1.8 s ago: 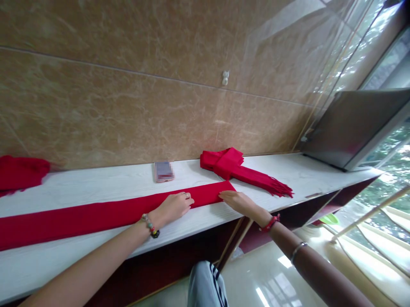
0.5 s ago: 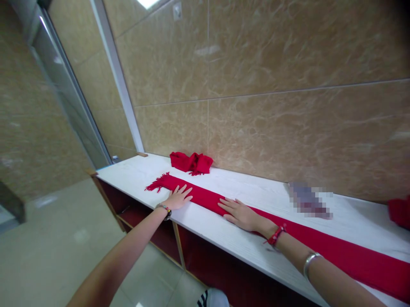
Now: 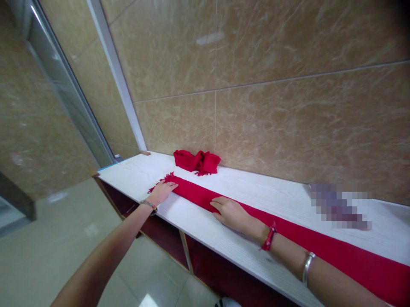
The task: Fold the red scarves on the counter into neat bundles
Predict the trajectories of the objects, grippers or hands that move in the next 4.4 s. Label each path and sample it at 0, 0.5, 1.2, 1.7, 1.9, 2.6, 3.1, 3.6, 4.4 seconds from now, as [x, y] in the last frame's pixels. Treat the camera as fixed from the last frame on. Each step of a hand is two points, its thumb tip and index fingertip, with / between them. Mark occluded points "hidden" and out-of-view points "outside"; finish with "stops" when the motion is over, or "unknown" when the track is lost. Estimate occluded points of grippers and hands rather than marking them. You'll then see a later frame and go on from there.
long red fringed scarf: [279, 227] [269, 225] [267, 225] [274, 228] [287, 232] [255, 215] [277, 219] [268, 216] [271, 214]
left hand: [169, 189]/[178, 186] [173, 190]/[178, 188] [167, 190]/[171, 190] [186, 194]/[191, 187] [188, 193]/[192, 186] [215, 196]/[213, 188] [306, 236]/[307, 220] [391, 287]/[379, 256] outside/[403, 261]
right hand: [215, 212]/[210, 206] [208, 207]/[206, 209] [195, 206]/[194, 206] [190, 206]/[193, 194] [199, 200]/[203, 187] [357, 261]/[340, 241] outside outside unknown

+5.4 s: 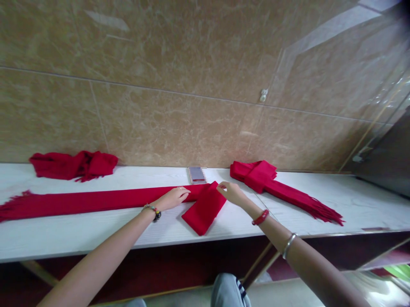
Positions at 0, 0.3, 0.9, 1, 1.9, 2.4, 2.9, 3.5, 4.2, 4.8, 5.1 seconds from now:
long red fringed scarf: [141, 197] [143, 197] [141, 197] [139, 197] [147, 193] [149, 194] [147, 194] stops
left hand: [189, 193]/[192, 195] [199, 205]/[197, 207] [192, 216]/[190, 211] [194, 207]/[192, 209] [213, 183]/[212, 178] [213, 201]/[209, 182] [201, 202]/[207, 191] [196, 217]/[199, 203] [191, 227]/[192, 221] [171, 218]/[177, 217] [173, 224]/[179, 224]

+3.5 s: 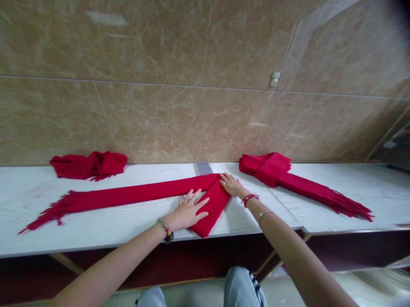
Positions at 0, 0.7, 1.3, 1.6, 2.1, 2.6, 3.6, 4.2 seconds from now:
long red fringed scarf: [154, 191] [154, 191] [153, 192] [154, 192] [152, 193] [154, 192] [160, 191] [177, 183]
left hand: [205, 213]/[209, 198] [201, 223]/[202, 217] [181, 215]/[187, 213] [183, 220]/[189, 220] [186, 225]/[190, 229] [191, 221]/[192, 203] [213, 222]/[214, 207] [166, 186]/[163, 178]

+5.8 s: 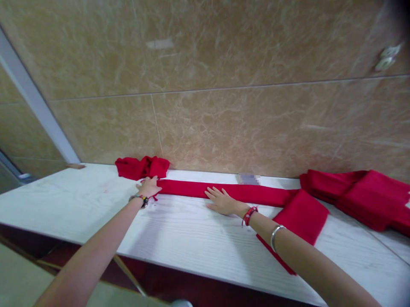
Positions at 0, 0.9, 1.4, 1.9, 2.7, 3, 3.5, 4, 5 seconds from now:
long red fringed scarf: [227, 191] [223, 190] [229, 191] [222, 191] [224, 189] [222, 189] [226, 192] [227, 192] [265, 197]
right hand: [208, 205]/[205, 193] [220, 197]/[217, 199] [212, 207]/[207, 195] [270, 199]/[265, 200] [276, 202]/[270, 203] [268, 201]/[260, 196] [238, 201]/[232, 188] [200, 202]/[195, 193] [285, 227]/[274, 225]

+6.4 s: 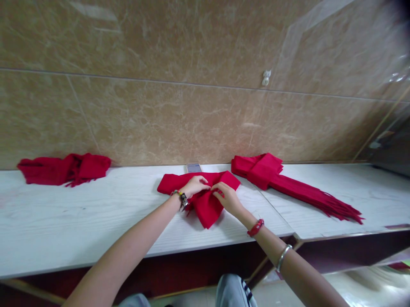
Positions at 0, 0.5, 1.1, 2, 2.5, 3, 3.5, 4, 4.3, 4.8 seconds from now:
long red fringed scarf: [200, 194] [201, 189] [202, 189] [204, 189] [212, 198] [211, 198] [213, 205] [201, 202] [202, 199] [201, 195]
left hand: [209, 185]/[208, 182] [211, 193]/[209, 191] [204, 185]/[206, 187] [200, 185]/[203, 189] [193, 190]/[191, 184] [186, 184]/[186, 184] [184, 187]/[185, 184] [168, 179]/[171, 177] [169, 180]/[167, 181] [166, 188]/[167, 174]
right hand: [214, 193]/[209, 193] [204, 180]/[201, 180] [215, 203]/[211, 198] [226, 199]/[223, 185] [263, 206]/[263, 195] [232, 201]/[232, 201] [237, 205]/[231, 200] [211, 176]/[212, 178] [210, 173]/[210, 176] unknown

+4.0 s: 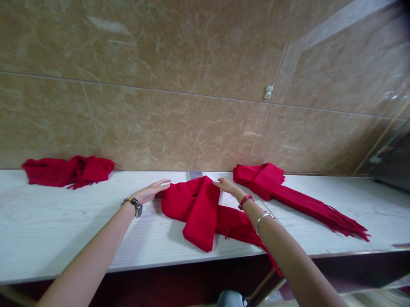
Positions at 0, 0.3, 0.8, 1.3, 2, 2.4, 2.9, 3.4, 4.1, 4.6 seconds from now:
left hand: [173, 185]/[175, 183] [172, 186]/[171, 187] [170, 194]/[171, 180] [196, 205]/[197, 194] [188, 201]/[196, 194] [181, 212]/[188, 210] [180, 210]/[183, 212] [185, 208]/[186, 211] [179, 210]/[186, 211] [170, 214]/[178, 218]

